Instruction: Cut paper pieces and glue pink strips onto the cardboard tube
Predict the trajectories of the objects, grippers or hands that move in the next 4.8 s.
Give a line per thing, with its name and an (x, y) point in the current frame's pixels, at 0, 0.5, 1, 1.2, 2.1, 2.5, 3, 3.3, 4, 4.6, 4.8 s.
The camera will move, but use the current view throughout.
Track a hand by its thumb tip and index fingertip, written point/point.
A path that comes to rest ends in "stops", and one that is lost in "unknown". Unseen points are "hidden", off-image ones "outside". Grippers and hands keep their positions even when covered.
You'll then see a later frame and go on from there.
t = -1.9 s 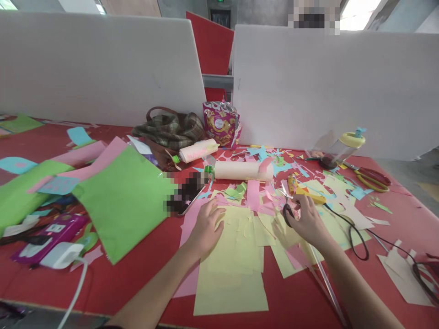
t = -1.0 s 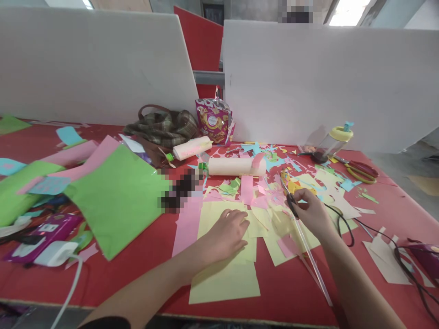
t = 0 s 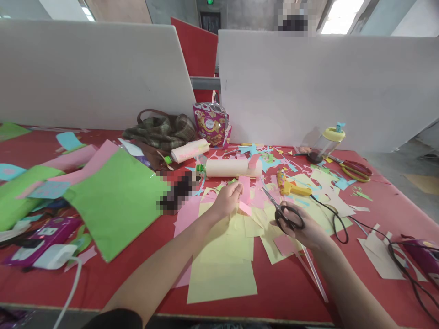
black-handled scissors: (281, 210) (287, 202) (281, 207) (283, 206) (280, 206) (282, 207) (262, 214) (263, 207) (262, 210) stops
small yellow paper piece: (254, 224) (254, 224) (254, 224) (254, 224) (258, 220) (251, 214) (238, 215) (240, 216) (244, 218) stops
small pink paper star: hidden (169, 195) (169, 195) (169, 195) (169, 195) (169, 195) (169, 195) hidden hidden (164, 189) (201, 204)
left hand: (242, 185)/(240, 196) (223, 178)/(225, 164) (236, 217)/(240, 208) (248, 238)/(252, 227) (250, 223)/(259, 219) (242, 211)/(246, 212) (222, 217)/(231, 212) (226, 223)/(238, 221) (170, 194)/(167, 192) (174, 189)/(174, 193) (205, 205)/(207, 207)
right hand: (285, 209)/(287, 215) (288, 204)/(288, 209) (283, 206)/(285, 209) (283, 206)/(286, 208) (280, 210)/(280, 209) (287, 207)/(281, 208) (260, 215)/(261, 213) (252, 214)/(263, 210) stops

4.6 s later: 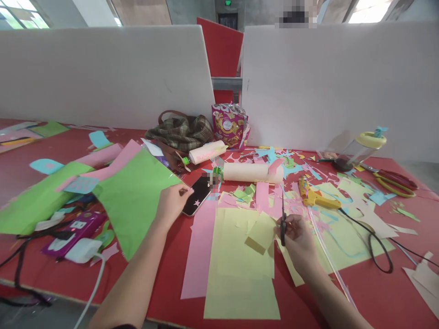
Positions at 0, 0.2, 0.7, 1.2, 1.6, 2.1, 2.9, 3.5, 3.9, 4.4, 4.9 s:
black-handled scissors: (283, 222) (282, 222) (283, 223) (282, 225) (283, 227) (278, 231) (276, 232) (279, 229) (265, 244) (273, 234) (278, 230)
small yellow paper piece: (263, 230) (263, 231) (264, 230) (264, 231) (262, 229) (267, 231) (265, 231) (258, 219) (247, 202) (262, 194) (268, 192)
small pink paper star: (184, 192) (222, 211) (251, 232) (258, 240) (254, 233) (267, 241) (263, 245) (257, 232) (249, 216) (265, 206) (273, 203)
left hand: (193, 192)/(192, 195) (225, 212)/(227, 214) (252, 233)/(253, 237) (260, 242)/(259, 243) (256, 232)/(247, 228) (267, 242)/(255, 236) (263, 242)/(257, 252) (258, 228)/(251, 239) (248, 214)/(245, 223) (264, 207)/(261, 214) (268, 206)/(267, 212)
right hand: (275, 230)/(287, 223) (276, 230)/(287, 224) (277, 229)/(289, 224) (276, 231)/(287, 225) (271, 234)/(287, 225) (264, 241)/(282, 230) (266, 245)/(278, 227) (274, 234)/(280, 227) (270, 257)/(265, 242) (281, 242)/(274, 233) (283, 235)/(277, 229)

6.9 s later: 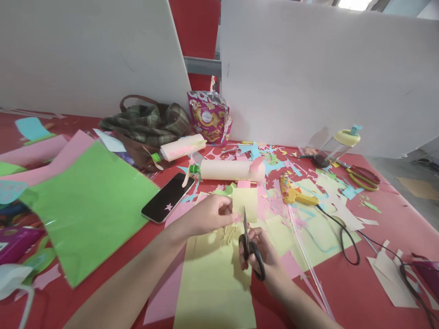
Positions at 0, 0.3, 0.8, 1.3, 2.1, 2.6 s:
black-handled scissors: (249, 245) (248, 245) (244, 253) (243, 257) (240, 262) (241, 261)
small yellow paper piece: (245, 204) (244, 204) (235, 214) (230, 221) (232, 231) (230, 232)
small pink paper star: (237, 218) (237, 219) (224, 227) (215, 237) (214, 249) (212, 247)
left hand: (239, 217)/(230, 222) (237, 218)/(233, 222) (224, 225)/(210, 223) (219, 237)/(209, 236) (215, 244)/(206, 239) (214, 245)/(204, 235)
right hand: (252, 255)/(252, 244) (252, 257)/(252, 246) (247, 266)/(252, 254) (241, 272)/(251, 257) (241, 282)/(248, 263) (240, 278)/(252, 261)

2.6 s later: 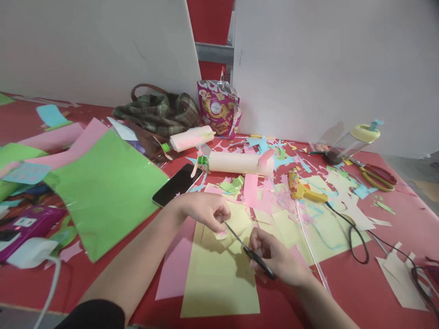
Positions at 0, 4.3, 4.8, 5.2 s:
black-handled scissors: (248, 250) (241, 227) stops
left hand: (222, 234)/(213, 223) (247, 218)/(242, 223) stops

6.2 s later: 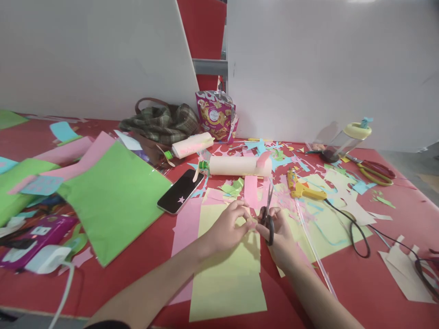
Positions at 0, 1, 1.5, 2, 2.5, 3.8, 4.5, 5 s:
black-handled scissors: (268, 217) (266, 221) (258, 231) (256, 232) (256, 232) (258, 233) (256, 234) (253, 236)
small yellow paper piece: (251, 219) (250, 215) (244, 203) (244, 205) (246, 206) (248, 207) (245, 207) (242, 208)
small pink paper star: hidden (249, 215) (244, 202) (243, 203) (245, 204) (246, 205) (245, 206) (241, 207)
left hand: (255, 221)/(254, 228) (250, 214)/(246, 226) (243, 202)/(233, 211) (241, 205)/(232, 211) (241, 206)/(233, 213) (245, 205)/(235, 214) (244, 205)/(236, 217) (239, 208)/(232, 219)
right hand: (257, 226)/(271, 219) (258, 226)/(266, 223) (266, 242)/(256, 233) (263, 242)/(256, 234) (265, 241)/(257, 235) (270, 243)/(255, 237) (268, 244)/(257, 239) (264, 246)/(256, 241)

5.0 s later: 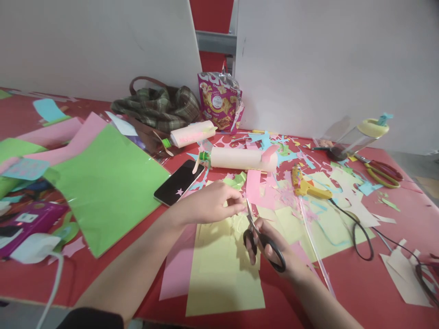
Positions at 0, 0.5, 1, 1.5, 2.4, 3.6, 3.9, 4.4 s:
black-handled scissors: (258, 238) (257, 237) (258, 235) (262, 234) (266, 230) (265, 229) (269, 223) (277, 221)
small yellow paper piece: (247, 207) (245, 205) (247, 205) (252, 205) (258, 204) (259, 203) (259, 204) (261, 223)
small pink paper star: (246, 205) (243, 203) (246, 204) (251, 204) (257, 203) (257, 202) (259, 203) hidden
left hand: (243, 206)/(235, 217) (244, 206)/(233, 216) (245, 206)/(236, 216) (250, 205)/(240, 216) (261, 205)/(250, 216) (260, 201)/(254, 216) (258, 208)/(249, 218) (258, 228)/(250, 237)
right hand: (270, 250)/(260, 242) (267, 252)/(259, 240) (269, 250)/(260, 239) (272, 247)/(262, 237) (277, 239)/(267, 234) (271, 238)/(266, 230) (274, 230)/(271, 224) (262, 227)/(276, 219)

